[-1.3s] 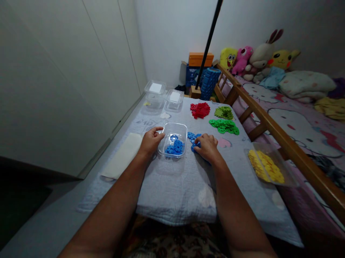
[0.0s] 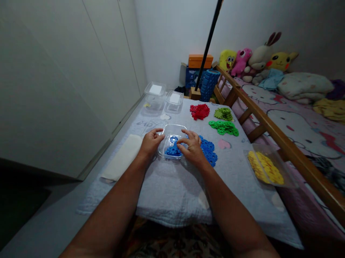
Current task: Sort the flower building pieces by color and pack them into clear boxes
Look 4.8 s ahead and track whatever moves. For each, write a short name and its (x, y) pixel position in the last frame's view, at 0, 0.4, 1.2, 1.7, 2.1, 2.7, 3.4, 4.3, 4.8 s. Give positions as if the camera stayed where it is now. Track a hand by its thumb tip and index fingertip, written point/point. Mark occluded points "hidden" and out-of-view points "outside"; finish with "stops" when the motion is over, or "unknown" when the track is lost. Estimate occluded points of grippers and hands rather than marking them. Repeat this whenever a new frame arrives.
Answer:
blue flower piece: hidden hidden (199, 138) (199, 138) (192, 137) hidden hidden hidden hidden
right hand: (179, 144)/(176, 144) (201, 137)/(202, 134) (199, 140)/(200, 137) (201, 140)/(200, 139) (195, 136)/(196, 137) (177, 145)/(176, 146) (200, 136)/(198, 134) (188, 140)/(187, 139) (195, 133)/(192, 133)

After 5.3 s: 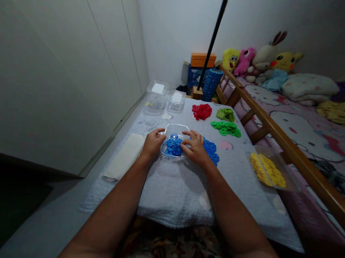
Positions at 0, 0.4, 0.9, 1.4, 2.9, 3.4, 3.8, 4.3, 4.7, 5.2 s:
blue flower piece: hidden hidden hidden hidden hidden (201, 139) (201, 139) (189, 136) (180, 142) hidden
right hand: (181, 146)/(179, 147) (192, 138)/(188, 138) (196, 139)/(196, 137) (192, 141)/(193, 137) (192, 138)/(190, 137) (202, 140)/(201, 134) (203, 140)/(202, 137) (194, 136)/(192, 137) (185, 142)/(182, 142) (199, 137)/(196, 136)

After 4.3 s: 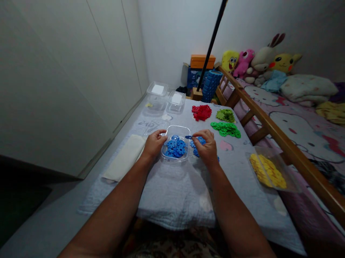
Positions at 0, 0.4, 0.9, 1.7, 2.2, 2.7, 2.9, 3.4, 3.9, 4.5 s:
blue flower piece: (189, 137) (180, 143) hidden hidden hidden hidden hidden hidden hidden hidden
blue flower piece: hidden hidden (193, 143) (195, 141) (185, 138) (182, 142) (182, 143) hidden hidden hidden
blue flower piece: hidden hidden hidden hidden hidden hidden hidden (200, 140) (201, 139) (196, 134)
right hand: (194, 137)/(192, 137) (184, 143)/(181, 143) (199, 137)/(196, 136) (197, 140)/(196, 141) (190, 139)/(188, 140) (187, 140)/(185, 141) (188, 139)/(185, 137) (205, 137)/(204, 134) (201, 140)/(202, 139) (200, 135)/(199, 136)

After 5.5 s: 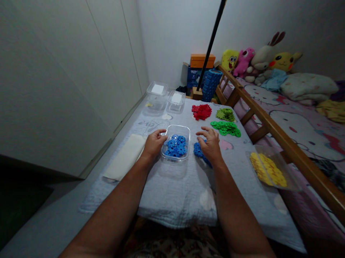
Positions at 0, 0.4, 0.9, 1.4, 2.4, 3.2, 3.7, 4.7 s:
blue flower piece: hidden hidden (200, 148) (200, 146) (178, 144) hidden hidden hidden
blue flower piece: hidden hidden hidden hidden hidden (197, 147) (198, 146) (178, 145)
right hand: (198, 138)/(194, 136) (198, 146)/(198, 143) (195, 152)/(197, 147) (198, 147)/(197, 146) (181, 146)/(179, 147) (197, 146)/(197, 145) (197, 148)/(197, 147) (180, 146)/(181, 147)

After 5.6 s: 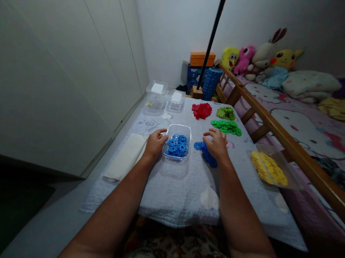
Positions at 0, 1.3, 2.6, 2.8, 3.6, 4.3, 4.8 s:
blue flower piece: hidden hidden (207, 141) (207, 141) (205, 136) (182, 140) hidden
right hand: (203, 137)/(202, 136) (186, 140)/(185, 140) (208, 141)/(208, 139) (208, 142)/(208, 141) (208, 134)/(208, 135) (185, 140)/(183, 141) (207, 135)/(205, 134)

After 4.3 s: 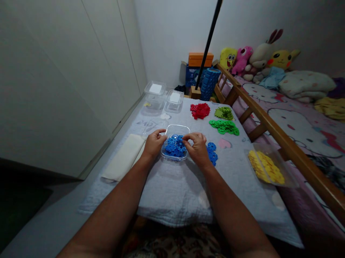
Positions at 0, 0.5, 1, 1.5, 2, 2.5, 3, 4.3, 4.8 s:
blue flower piece: hidden hidden hidden hidden (205, 148) (205, 146) (202, 141) hidden hidden
pile of blue flower pieces: (209, 153) (209, 153) (206, 151) (202, 145) stops
right hand: (184, 140)/(181, 141) (205, 135)/(203, 134) (197, 158)/(203, 143) (191, 146)/(197, 134) (201, 152)/(201, 145) (201, 149)/(202, 145) (205, 140)/(204, 142) (196, 150)/(195, 144) (198, 147)/(197, 147)

